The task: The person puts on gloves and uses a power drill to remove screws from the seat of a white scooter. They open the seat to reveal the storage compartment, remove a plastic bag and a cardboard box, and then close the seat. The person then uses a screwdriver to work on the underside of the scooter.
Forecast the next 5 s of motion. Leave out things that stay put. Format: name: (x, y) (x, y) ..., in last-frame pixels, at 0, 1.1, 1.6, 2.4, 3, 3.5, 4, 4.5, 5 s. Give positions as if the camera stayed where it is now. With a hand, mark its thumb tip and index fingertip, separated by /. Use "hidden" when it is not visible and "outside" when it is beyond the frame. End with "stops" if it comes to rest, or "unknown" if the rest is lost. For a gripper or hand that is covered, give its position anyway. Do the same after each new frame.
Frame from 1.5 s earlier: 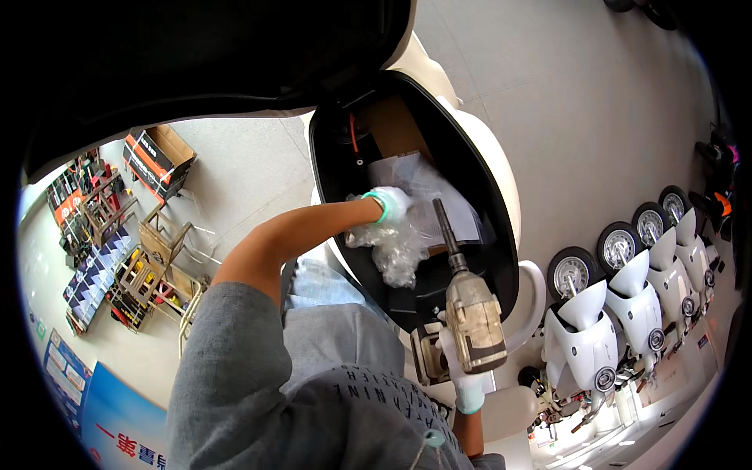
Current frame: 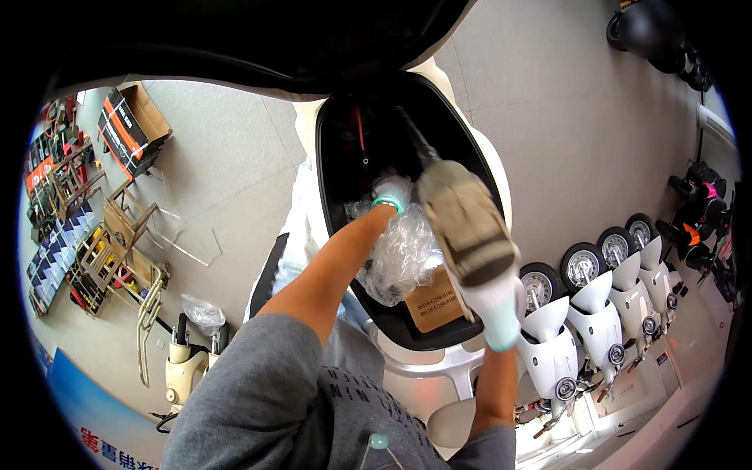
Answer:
beige cordless impact driver: (462, 221) (441, 163) (450, 159) (453, 157) (455, 160) (435, 133) (474, 172) (452, 166) (433, 133)
orange cables in a clear bag: (360, 132) (361, 158) (294, 177) (234, 182) (244, 173) stops
flat cardboard box with papers and plastic bag: (411, 258) (404, 242) (404, 242) (404, 242) (410, 245) (412, 253) (408, 246) (440, 298) (439, 321)
left hand: (409, 188)/(401, 190) (338, 178)/(337, 170) (250, 210)/(263, 201) (234, 181)/(232, 174) (420, 162)/(416, 147) (411, 195)/(408, 194) (421, 169)/(414, 150) (445, 246)/(430, 231) (449, 258)/(430, 247)
right hand: (449, 266)/(477, 218) (428, 183)/(432, 182) (432, 182)/(431, 178) (434, 180)/(434, 175) (435, 180)/(438, 183) (426, 155)/(429, 164) (449, 193)/(451, 185) (443, 193)/(446, 188) (422, 152)/(430, 157)

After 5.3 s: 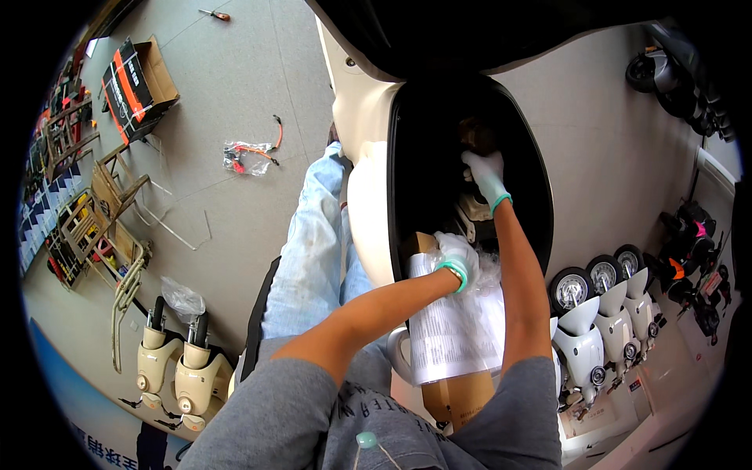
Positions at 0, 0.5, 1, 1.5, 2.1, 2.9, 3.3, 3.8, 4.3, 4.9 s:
beige cordless impact driver: (476, 136) (477, 135) (473, 136) (478, 150) (430, 146) (431, 156) (438, 151) (535, 264) (433, 467) (342, 398)
flat cardboard box with papers and plastic bag: (456, 331) (456, 332) (458, 330) (459, 330) (452, 333) (455, 324) (458, 313) (439, 258) (439, 258) hidden
beige scooter seat with black storage bucket: (458, 29) (458, 29) (458, 29) (458, 29) (458, 29) (458, 29) (458, 29) (458, 29) outside (475, 270)
left hand: (477, 266)/(459, 257) (462, 278)/(462, 261) (458, 283)/(466, 266) (463, 280)/(464, 266) (462, 277)/(455, 262) (464, 261)/(455, 251) (468, 249)/(458, 228) (408, 202)/(400, 147) unknown
right hand: (464, 153)/(468, 156) (463, 152)/(469, 151) (465, 155)/(470, 155) (461, 166)/(465, 165) (425, 162)/(432, 155) (428, 173)/(437, 156) (436, 168)/(441, 148) (515, 298)/(542, 268) (405, 464)/(427, 454) (318, 406)/(347, 399)

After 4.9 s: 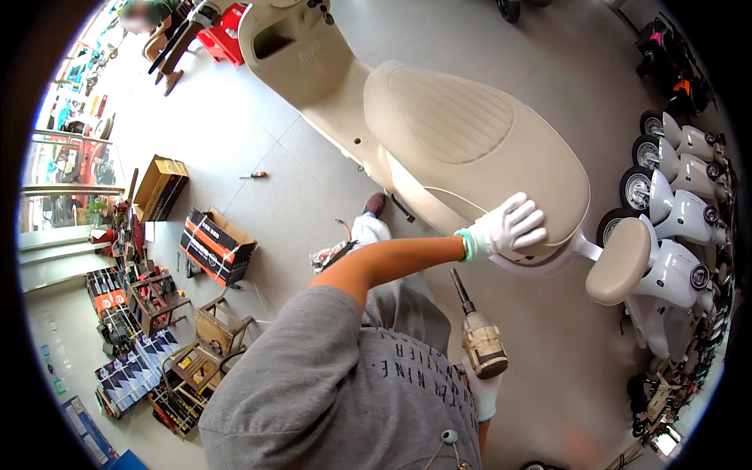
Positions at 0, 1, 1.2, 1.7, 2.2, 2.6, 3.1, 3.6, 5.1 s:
beige cordless impact driver: (483, 343) (352, 144) (353, 144) (353, 141) (355, 137) (354, 141) (362, 87) (397, 74) (411, 72)
beige scooter seat with black storage bucket: (476, 153) (447, 143) stops
left hand: (527, 235)/(542, 228) (351, 136)/(357, 146) (353, 137)/(356, 148) (351, 141)/(356, 150) (355, 135)/(358, 150) (353, 136)/(357, 151) (363, 91)/(363, 96) (399, 78)/(400, 74) (418, 70)/(417, 73)
right hand: (464, 363)/(490, 344) (343, 164)/(359, 161) (348, 162)/(361, 159) (348, 156)/(359, 153) (344, 147)/(358, 146) (345, 159)/(359, 158) (350, 106)/(367, 110) (384, 90)/(388, 94) (399, 72)/(392, 77)

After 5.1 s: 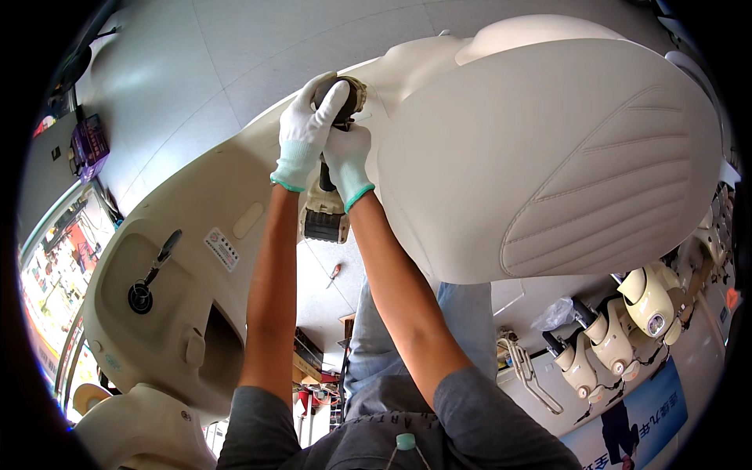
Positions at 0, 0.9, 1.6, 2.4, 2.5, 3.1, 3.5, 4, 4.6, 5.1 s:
beige cordless impact driver: (341, 103) (319, 167) (411, 365) (356, 297) (357, 296) (351, 297) stops
beige scooter seat with black storage bucket: (550, 159) (550, 159) (550, 159) (550, 159) (550, 159) (550, 159) (550, 159) (582, 122) (582, 141) (638, 162)
left hand: (344, 86)/(333, 77) (270, 174)/(294, 157) (401, 366)/(403, 353) (355, 291)/(345, 293) (356, 293)/(349, 292) (413, 317)/(413, 316) (345, 256)/(353, 236) (352, 162)/(365, 155) (345, 162)/(371, 142) (344, 173)/(379, 144)
right hand: (317, 115)/(319, 128) (319, 193)/(327, 182) (423, 357)/(417, 347) (485, 347)/(488, 342) (485, 350)/(487, 346) (493, 346)/(493, 341) (644, 289)/(642, 270) (688, 145)/(675, 129) (696, 139)/(680, 122) (725, 176)/(715, 158)

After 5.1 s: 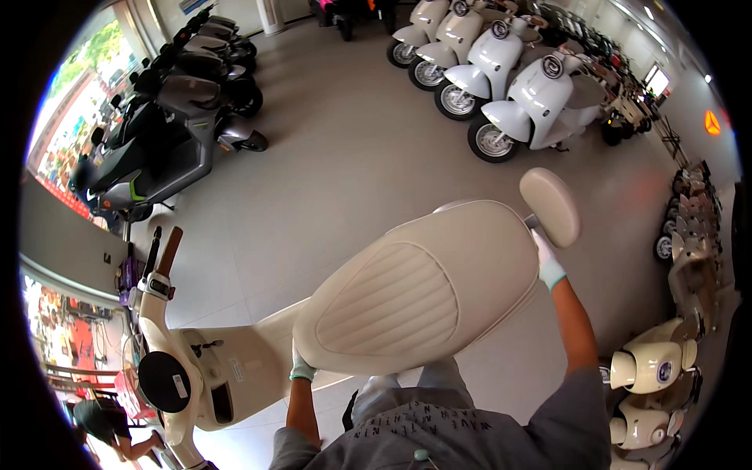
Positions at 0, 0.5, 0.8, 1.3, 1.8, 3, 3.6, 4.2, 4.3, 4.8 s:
beige scooter seat with black storage bucket: (417, 290) (415, 291) (418, 290) (481, 307) (589, 401) (560, 358) (542, 367) (555, 365) (546, 369) (556, 370)
left hand: (297, 331)/(312, 322) (293, 335)/(308, 326) (279, 336)/(294, 327) (243, 331)/(264, 324) (447, 358)/(459, 353) (519, 327)/(518, 329) (518, 339)/(511, 345) (546, 358)/(541, 364) (539, 371)/(535, 377) outside
right hand: (533, 230)/(518, 231) (515, 232)/(500, 235) (538, 227)/(528, 232) (654, 313)/(633, 295) (659, 426)/(652, 417) (605, 373)/(600, 373) (583, 391)/(574, 398) (574, 376)/(569, 379) stops

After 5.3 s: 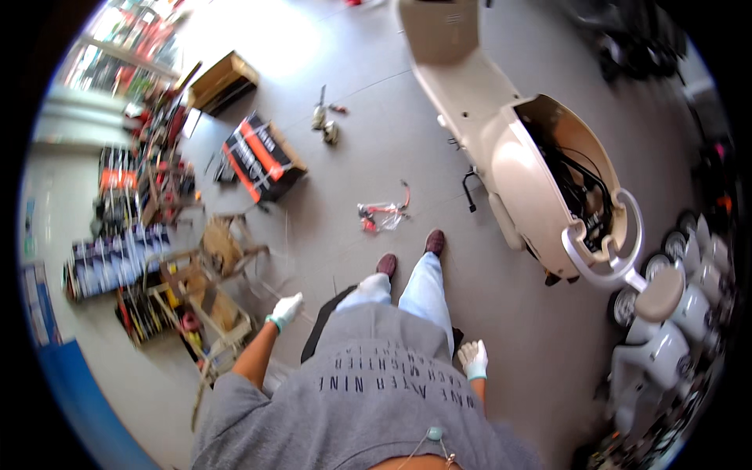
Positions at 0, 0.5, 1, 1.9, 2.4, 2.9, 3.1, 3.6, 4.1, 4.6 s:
left hand: (302, 294)/(304, 303) (318, 334)/(328, 337) (283, 297)/(293, 303) (253, 129)/(258, 136) (257, 121)/(262, 130) (250, 106)/(255, 115) (247, 102)/(249, 108) (249, 94)/(254, 99) (249, 145)/(256, 148) (263, 136)/(270, 136)
right hand: (483, 342)/(474, 342) (506, 196)/(505, 203) outside outside outside outside outside (360, 16)/(364, 19) (338, 109)/(342, 107) (328, 104)/(328, 108)

